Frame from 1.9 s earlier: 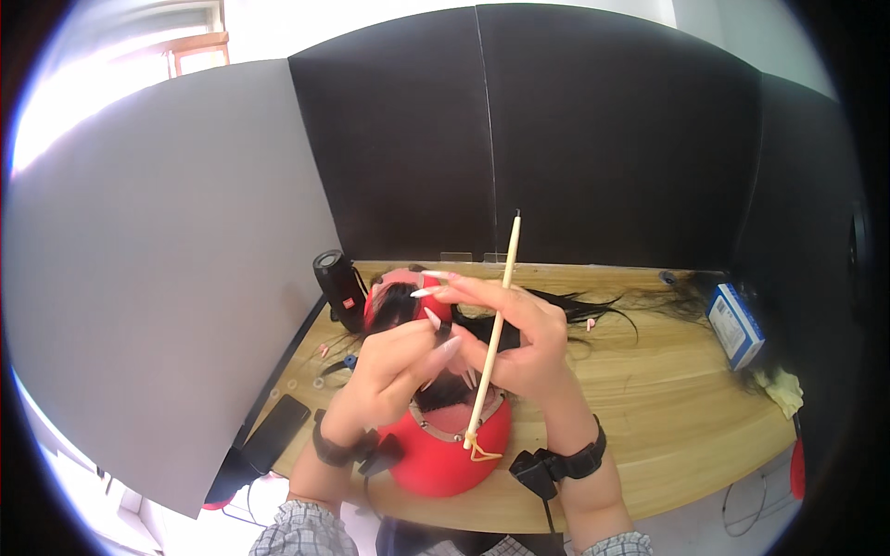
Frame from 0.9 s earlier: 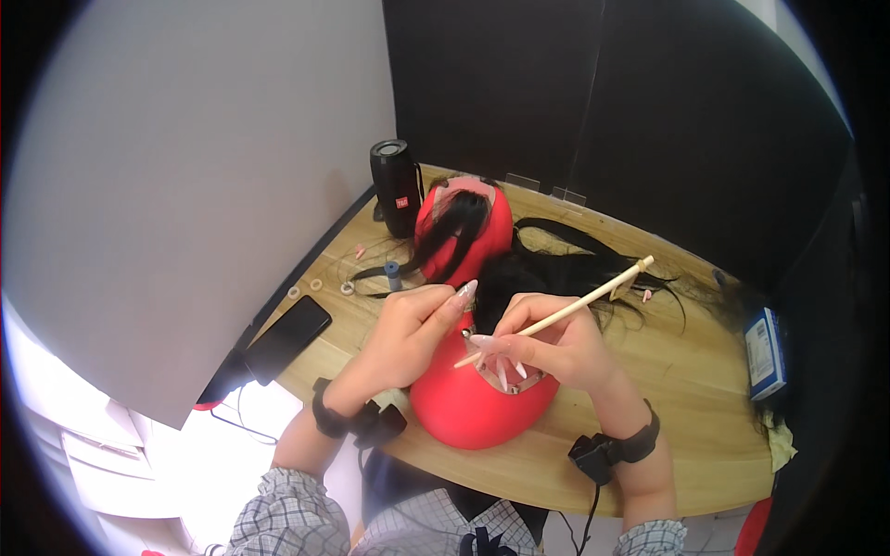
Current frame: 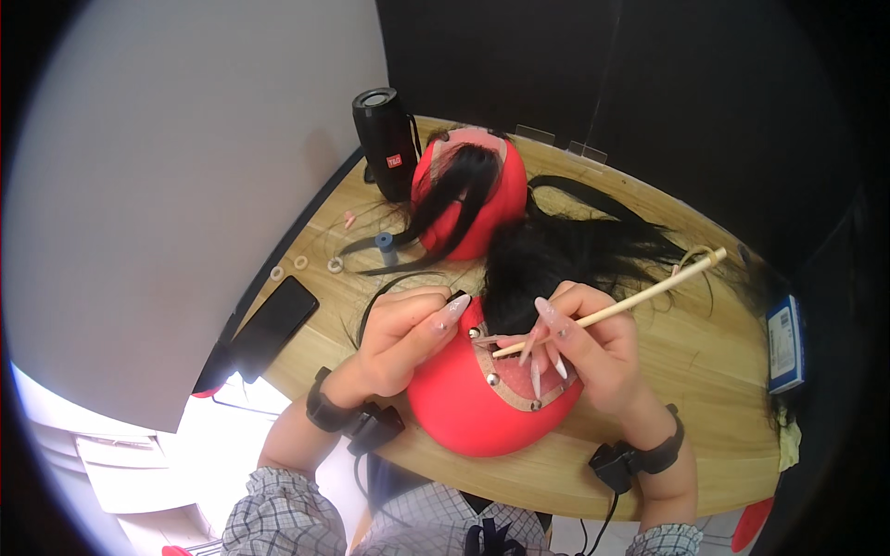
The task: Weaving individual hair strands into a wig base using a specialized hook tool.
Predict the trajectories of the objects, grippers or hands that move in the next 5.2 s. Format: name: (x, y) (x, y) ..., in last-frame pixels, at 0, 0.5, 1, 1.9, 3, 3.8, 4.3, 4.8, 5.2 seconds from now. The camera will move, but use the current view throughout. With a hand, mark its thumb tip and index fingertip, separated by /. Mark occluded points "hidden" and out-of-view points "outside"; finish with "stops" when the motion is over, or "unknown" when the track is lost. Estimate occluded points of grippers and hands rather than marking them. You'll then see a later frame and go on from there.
wooden hook tool with rubber band: (612, 309) (622, 312) (632, 317) (635, 316) (618, 276) (600, 258) stops
small bundle of long black hair: (456, 296) (456, 304) (456, 307) (456, 309) (454, 326) (481, 350) (476, 348) (476, 349) (467, 361)
left hand: (448, 313)/(432, 341) (447, 321)/(432, 345) (448, 326)/(432, 348) (448, 329)/(429, 348) (449, 345)/(435, 351) (449, 378)/(454, 366) (455, 368)/(446, 366) (462, 365)/(441, 370) (437, 390)/(440, 375)
right hand: (558, 317)/(533, 339) (539, 333)/(536, 340) (533, 342)/(535, 346) (525, 345)/(531, 345) (533, 326)/(529, 328) (529, 311)/(506, 312) (528, 314)/(508, 316) (525, 314)/(509, 318) (532, 307)/(517, 317)

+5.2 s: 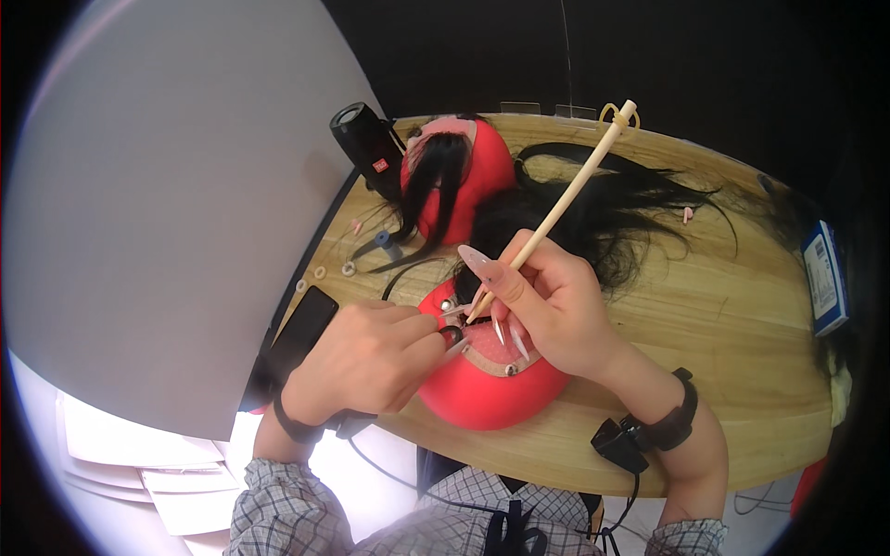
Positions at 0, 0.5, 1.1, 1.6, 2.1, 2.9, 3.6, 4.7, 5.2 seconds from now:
wooden hook tool with rubber band: (555, 213) (555, 211) (559, 216) (573, 229) (573, 223) (576, 244) (572, 229) (594, 242) (572, 222)
small bundle of long black hair: (451, 335) (454, 373) (452, 381) (453, 384) (453, 383) (442, 392) (444, 394) (423, 382) (390, 356)
left hand: (426, 365)/(425, 350) (440, 376)/(417, 388) (449, 394)/(438, 399) (452, 397)/(434, 402) (453, 395)/(429, 403) (443, 399)/(412, 410) (448, 403)/(415, 410) (423, 388)/(404, 406) (385, 365)/(386, 391)
right hand: (482, 272)/(480, 284) (486, 265)/(484, 284) (486, 275)/(483, 287) (492, 286)/(487, 297) (494, 282)/(485, 290) (494, 293)/(489, 306) (496, 286)/(486, 300) (489, 286)/(524, 302) (489, 269)/(492, 284)

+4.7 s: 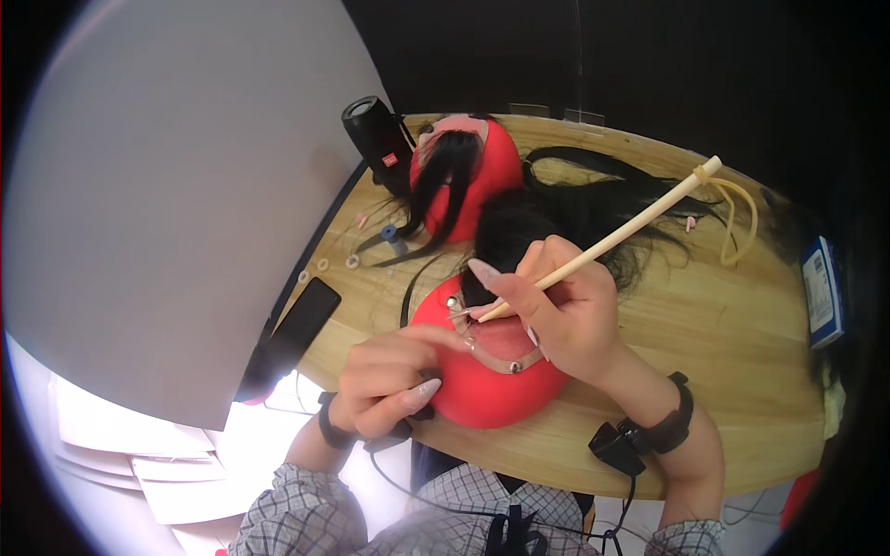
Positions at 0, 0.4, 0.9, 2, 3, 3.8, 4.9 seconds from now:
wooden hook tool with rubber band: (604, 245) (585, 223) (578, 212) (574, 188) (586, 213) (609, 110) (558, 330)
small bundle of long black hair: (428, 377) (396, 350) (392, 352) (395, 321) (369, 338) (208, 268) (272, 248)
left hand: (429, 383)/(408, 401) (391, 359)/(390, 386) (389, 362)/(383, 380) (397, 339)/(399, 346) (362, 347)/(362, 388) (192, 282)/(220, 309) (263, 266)/(309, 312)
right hand: (499, 284)/(532, 300) (502, 266)/(503, 281) (494, 268)/(491, 282) (494, 245)/(476, 258) (501, 256)/(484, 269) (616, 66)/(536, 144) (493, 297)/(478, 302)

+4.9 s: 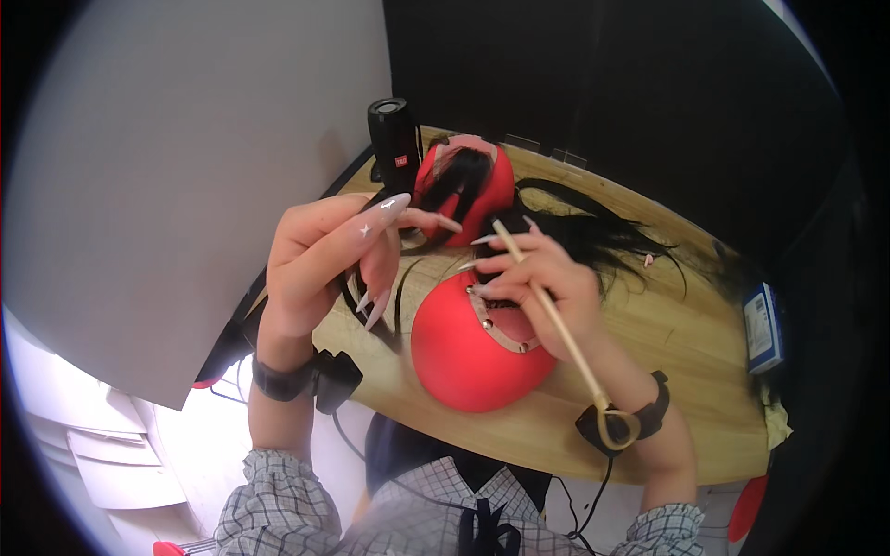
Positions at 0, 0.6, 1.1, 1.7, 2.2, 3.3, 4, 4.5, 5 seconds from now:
wooden hook tool with rubber band: (556, 320) (690, 229) (535, 286) (548, 276) (586, 266) (699, 242) (696, 235) (653, 255) (582, 273)
small bundle of long black hair: (378, 203) (420, 232) (461, 233) (451, 239) (386, 236) (375, 227) (393, 217) (319, 188) (417, 283)
left hand: (366, 217)/(397, 268) (428, 184)/(431, 234) (463, 237)/(461, 277) (455, 246)/(458, 281) (362, 216)/(364, 284) (325, 192)/(331, 251) (365, 213)/(391, 260) (309, 165)/(326, 189) (403, 279)/(411, 306)
right hand: (504, 290)/(493, 292) (662, 191)/(652, 193) (493, 261)/(478, 218) (511, 234)/(502, 215) (551, 220)/(544, 206) (676, 215)/(668, 215) (671, 175)/(631, 171) (615, 190)/(565, 206) (503, 298)/(503, 307)

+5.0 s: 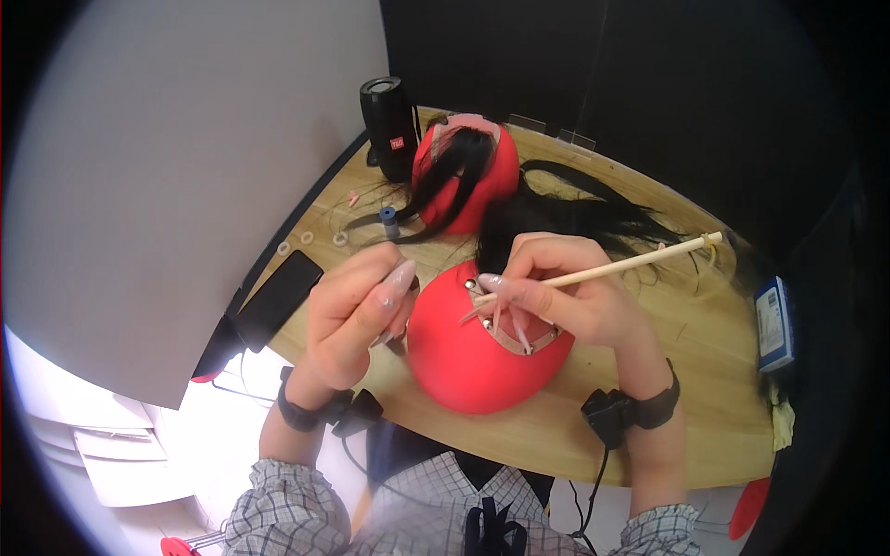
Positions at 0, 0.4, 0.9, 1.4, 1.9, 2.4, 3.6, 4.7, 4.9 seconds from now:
wooden hook tool with rubber band: (598, 271) (597, 293) (601, 245) (610, 260) (615, 270) (617, 288) (616, 306) (603, 242) (599, 237)
small bundle of long black hair: (410, 282) (426, 281) (457, 313) (456, 317) (455, 319) (454, 318) (457, 322) (466, 330) (470, 338)
left hand: (393, 278)/(404, 307) (419, 284)/(416, 313) (450, 331)/(429, 330) (452, 339)/(441, 333) (452, 343)/(445, 337) (452, 343)/(442, 335) (453, 342)/(437, 335) (458, 351)/(441, 340) (461, 365)/(443, 344)
right hand: (508, 298)/(508, 308) (524, 294)/(516, 296) (526, 282)/(522, 287) (519, 295)/(515, 296) (522, 296)/(520, 296) (512, 301)/(517, 302) (518, 310)/(524, 308) (521, 285)/(523, 288) (523, 278)/(521, 287)

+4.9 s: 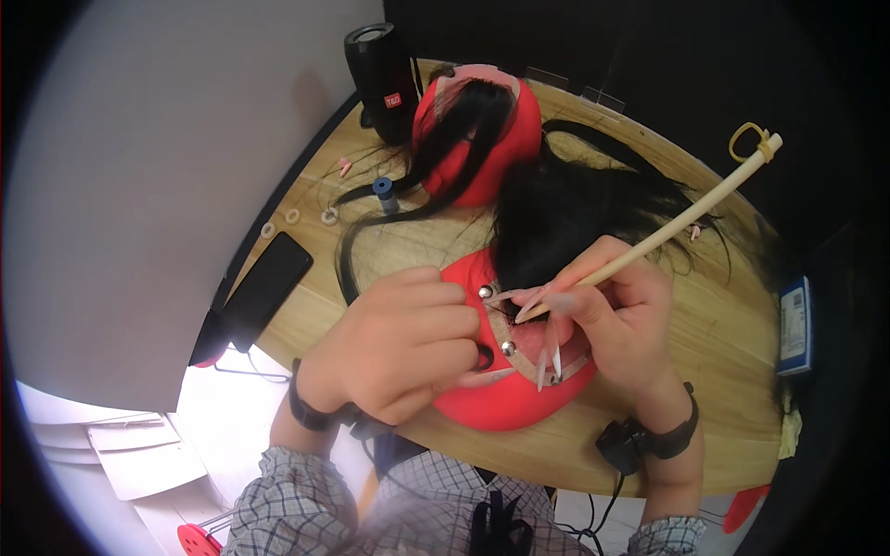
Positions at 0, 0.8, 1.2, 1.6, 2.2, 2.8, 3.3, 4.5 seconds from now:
wooden hook tool with rubber band: (656, 238) (649, 214) (637, 208) (634, 210) (633, 221) (638, 222) (640, 223) (639, 254)
small bundle of long black hair: (483, 356) (498, 306) (487, 316) (470, 382) (479, 397) (476, 396) (481, 397) (471, 441)
left hand: (471, 391)/(449, 362) (461, 344)/(470, 325) (460, 341)/(456, 340) (458, 374)/(434, 391) (487, 404)/(456, 411) (488, 407)/(450, 412) (493, 408)/(452, 413) (492, 446)/(442, 452)
right hand: (554, 286)/(551, 296) (572, 255)/(545, 287) (570, 247)/(542, 285) (575, 243)/(546, 284) (569, 255)/(546, 281) (560, 265)/(540, 274) (576, 256)/(550, 277) (567, 291)/(537, 317)

